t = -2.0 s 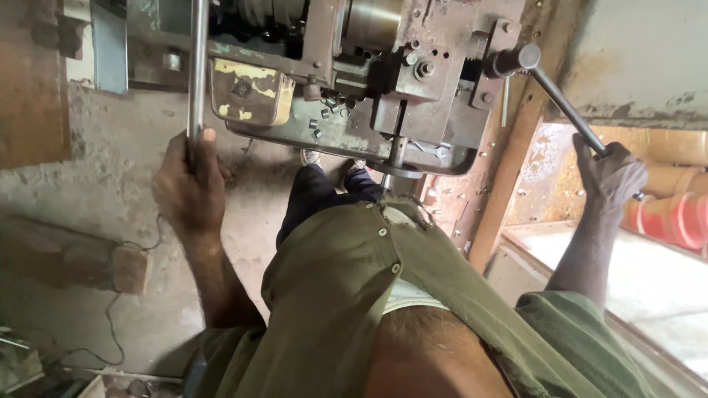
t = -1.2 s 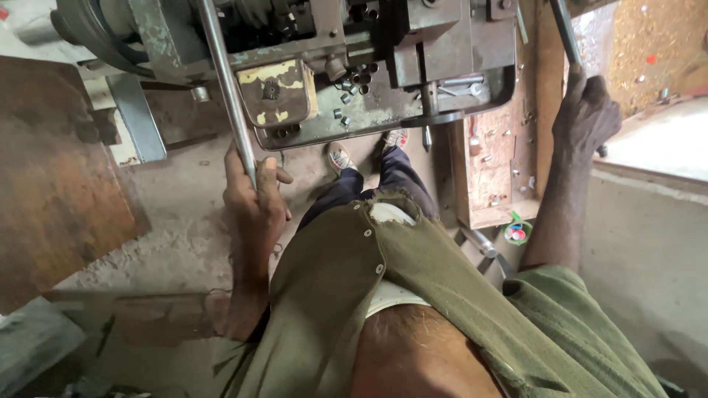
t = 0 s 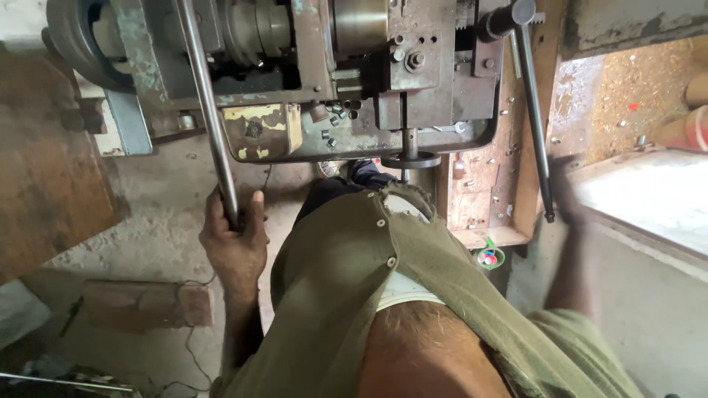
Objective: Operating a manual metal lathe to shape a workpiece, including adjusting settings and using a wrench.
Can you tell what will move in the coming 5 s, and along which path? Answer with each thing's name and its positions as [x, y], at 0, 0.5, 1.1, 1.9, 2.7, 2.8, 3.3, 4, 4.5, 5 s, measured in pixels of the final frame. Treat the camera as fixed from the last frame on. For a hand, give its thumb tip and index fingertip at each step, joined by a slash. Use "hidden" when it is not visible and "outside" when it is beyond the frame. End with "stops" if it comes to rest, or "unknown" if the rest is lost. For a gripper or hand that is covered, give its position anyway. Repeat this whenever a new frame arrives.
long shiny steel lever: [208, 105] [201, 125] [168, 131] [169, 125] [171, 132] [174, 131] [152, 110] [116, 103] [121, 107] [126, 110]
dark steel lever with round hub: [535, 116] [504, 126] stops
round metal handwheel: [410, 161] [410, 161] [367, 169] [346, 169] [359, 171] [362, 172] [378, 164] [396, 167] [398, 155] [396, 154]
left hand: [260, 195]/[231, 180] [236, 198]/[220, 191] [201, 208]/[185, 199] [195, 209]/[174, 195] [193, 210]/[176, 198] [193, 210]/[177, 198] [153, 223]/[138, 213] [108, 238]/[35, 243] [112, 240]/[45, 254] [101, 243]/[59, 249]
right hand: [579, 155]/[542, 150] [502, 166]/[488, 164] [407, 178]/[399, 171] [382, 187]/[375, 174] [376, 182]/[370, 167] [377, 182]/[370, 167] [381, 189]/[376, 175] [376, 196]/[372, 190] stops

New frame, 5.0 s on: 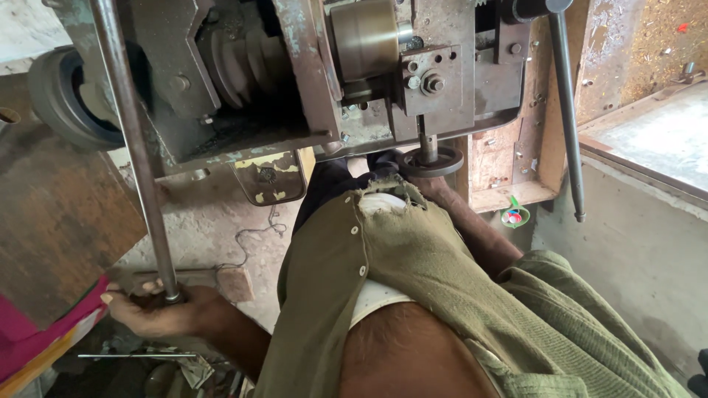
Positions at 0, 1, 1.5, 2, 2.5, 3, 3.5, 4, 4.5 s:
long shiny steel lever: [136, 146] [132, 148] [115, 145] [116, 142] [116, 144] [114, 147] [117, 149] stops
left hand: [150, 286]/[115, 300] [145, 289]/[110, 305] [66, 317]/[86, 305] [67, 324]/[58, 303] [132, 301]/[77, 310] [110, 311]/[68, 315] [112, 302]/[77, 313] [145, 281]/[77, 317] [105, 308]/[86, 306]
right hand: [401, 170]/[398, 163] [401, 172]/[398, 166] [398, 175]/[393, 169] [442, 168]/[434, 168] [444, 168]/[439, 160] [434, 184]/[428, 176] [447, 177]/[461, 172] [453, 169]/[457, 164] [408, 176]/[406, 169]

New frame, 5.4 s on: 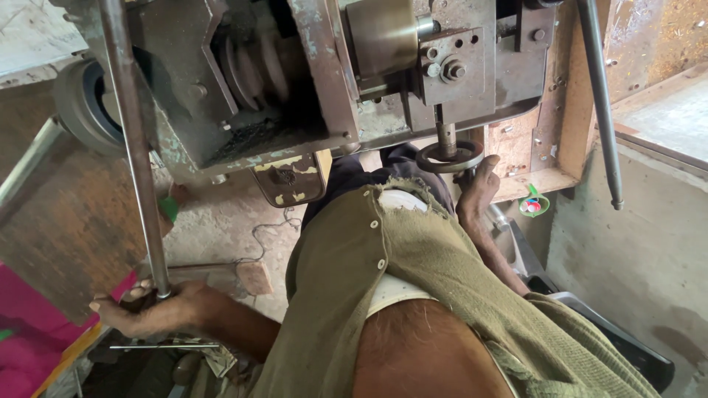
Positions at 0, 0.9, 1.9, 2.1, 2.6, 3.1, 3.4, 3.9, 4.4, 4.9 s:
long shiny steel lever: [137, 147] [137, 146] [131, 145] [131, 145] [130, 146] [134, 144] [132, 148] [153, 150] [139, 143] [145, 145]
left hand: [146, 288]/[102, 306] [157, 273]/[105, 311] [104, 317]/[100, 296] [110, 319]/[99, 300] [118, 317]/[102, 302] [141, 280]/[99, 305] [163, 269]/[103, 306] [166, 273]/[131, 303] [193, 285]/[107, 307] [176, 279]/[111, 303]
right hand: [499, 162]/[463, 168] [509, 152]/[476, 176] [512, 151]/[483, 176] [512, 148]/[479, 173] [509, 144]/[474, 166] [447, 155]/[442, 161] [422, 176]/[422, 172] [422, 167]/[423, 159] [451, 161]/[449, 149] [506, 154]/[475, 177]

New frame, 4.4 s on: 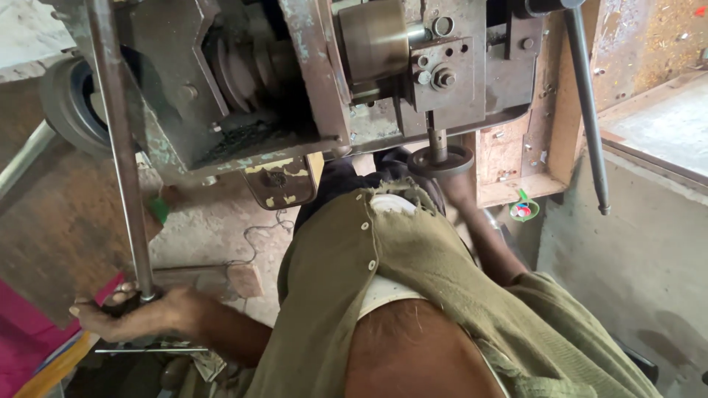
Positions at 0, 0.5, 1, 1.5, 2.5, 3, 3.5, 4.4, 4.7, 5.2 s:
long shiny steel lever: [123, 148] [128, 150] [120, 156] [119, 154] [124, 160] [123, 158] [122, 163] [118, 165] [128, 164] [130, 167]
left hand: [175, 291]/[86, 314] [157, 285]/[89, 310] [96, 328]/[83, 307] [169, 295]/[85, 313] [156, 291]/[97, 311] [169, 299]/[81, 315] [152, 293]/[83, 318] [130, 301]/[75, 315] [160, 295]/[91, 313] [159, 281]/[99, 311]
right hand: [437, 168]/[436, 156] [490, 161]/[460, 184] [497, 158]/[467, 182] [498, 154]/[466, 179] [409, 173]/[408, 167] [441, 183]/[438, 169] [475, 160]/[450, 158] [491, 153]/[452, 162] [421, 173]/[422, 170] [407, 177]/[402, 170]

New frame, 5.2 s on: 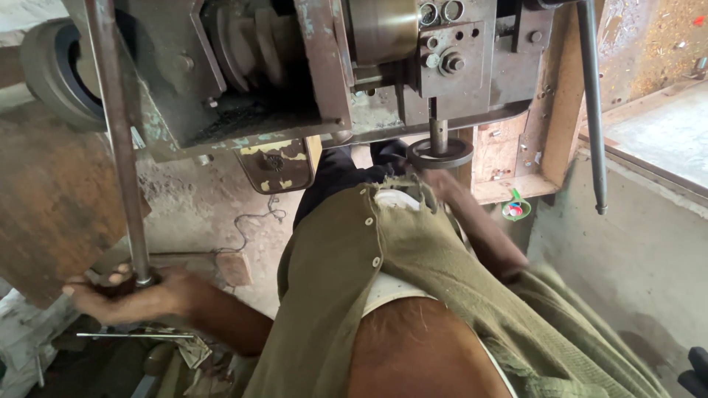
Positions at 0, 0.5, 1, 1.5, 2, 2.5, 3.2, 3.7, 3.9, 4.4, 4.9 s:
left hand: [149, 261]/[85, 290] [160, 280]/[70, 289] [104, 308]/[65, 290] [117, 300]/[52, 299] [167, 272]/[77, 289] [169, 278]/[75, 288] [167, 279]/[74, 292] [122, 299]/[71, 295] [162, 276]/[75, 295] [165, 275]/[79, 294] [151, 271]/[80, 291]
right hand: [408, 166]/[403, 159] [437, 176]/[436, 163] [480, 149]/[454, 146] [496, 144]/[458, 158] [495, 143]/[462, 163] [464, 170]/[454, 164] [449, 173]/[443, 165] [482, 149]/[456, 145] [494, 149]/[463, 172] [501, 146]/[469, 170] [418, 169]/[420, 183]

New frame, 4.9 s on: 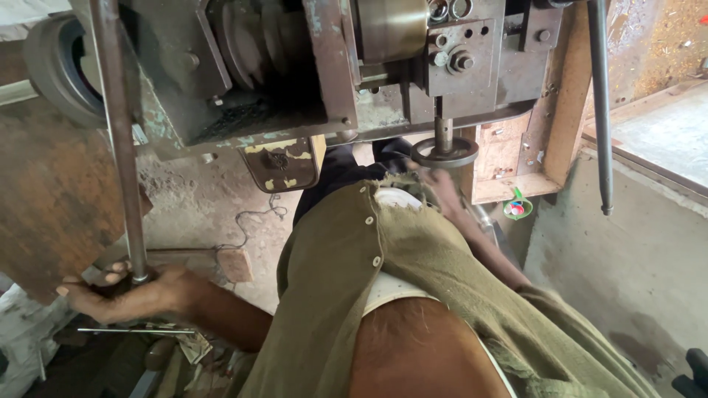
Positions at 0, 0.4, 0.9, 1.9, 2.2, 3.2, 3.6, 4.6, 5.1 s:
left hand: [146, 269]/[74, 289] [146, 263]/[74, 289] [158, 275]/[70, 294] [168, 279]/[78, 302] [170, 278]/[79, 300] [118, 283]/[80, 298] [107, 302]/[61, 294] [168, 279]/[73, 300] [138, 267]/[75, 293]
right hand: [416, 166]/[417, 180] [430, 181]/[424, 177] [426, 170]/[424, 159] [502, 148]/[466, 164] [507, 142]/[464, 155] [428, 154]/[418, 153] [444, 170]/[435, 160] [499, 143]/[458, 148] [447, 157]/[437, 154]

